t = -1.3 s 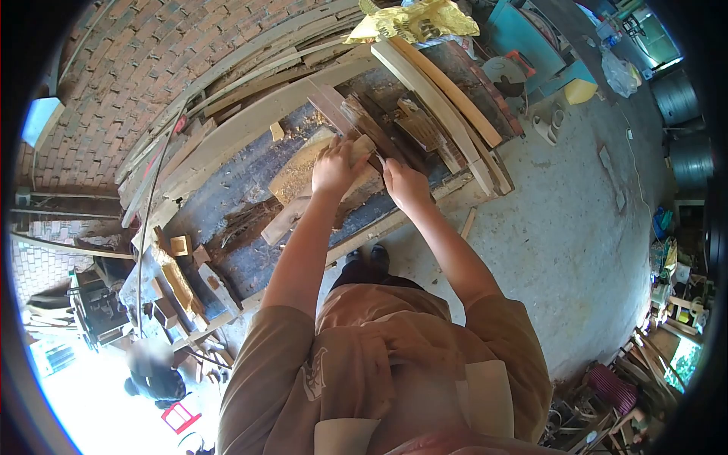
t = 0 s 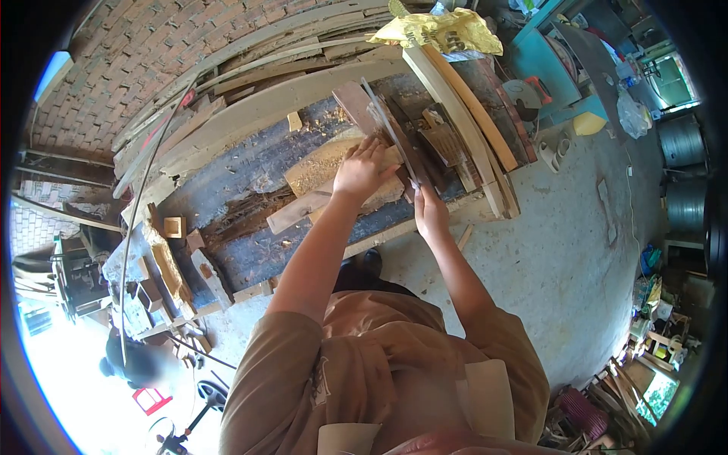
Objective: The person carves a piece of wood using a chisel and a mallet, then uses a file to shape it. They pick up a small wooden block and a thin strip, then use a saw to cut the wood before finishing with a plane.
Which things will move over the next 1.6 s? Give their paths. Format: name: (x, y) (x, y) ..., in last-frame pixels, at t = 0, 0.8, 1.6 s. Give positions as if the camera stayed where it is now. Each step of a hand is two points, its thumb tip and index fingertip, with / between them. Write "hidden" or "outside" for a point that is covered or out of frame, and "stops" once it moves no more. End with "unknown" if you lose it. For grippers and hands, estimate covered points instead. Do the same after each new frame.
hand saw with a long metal blade: (391, 133) (390, 131) (409, 160)
right hand: (417, 190)/(417, 188) (408, 171)/(412, 176) (429, 226)/(435, 228)

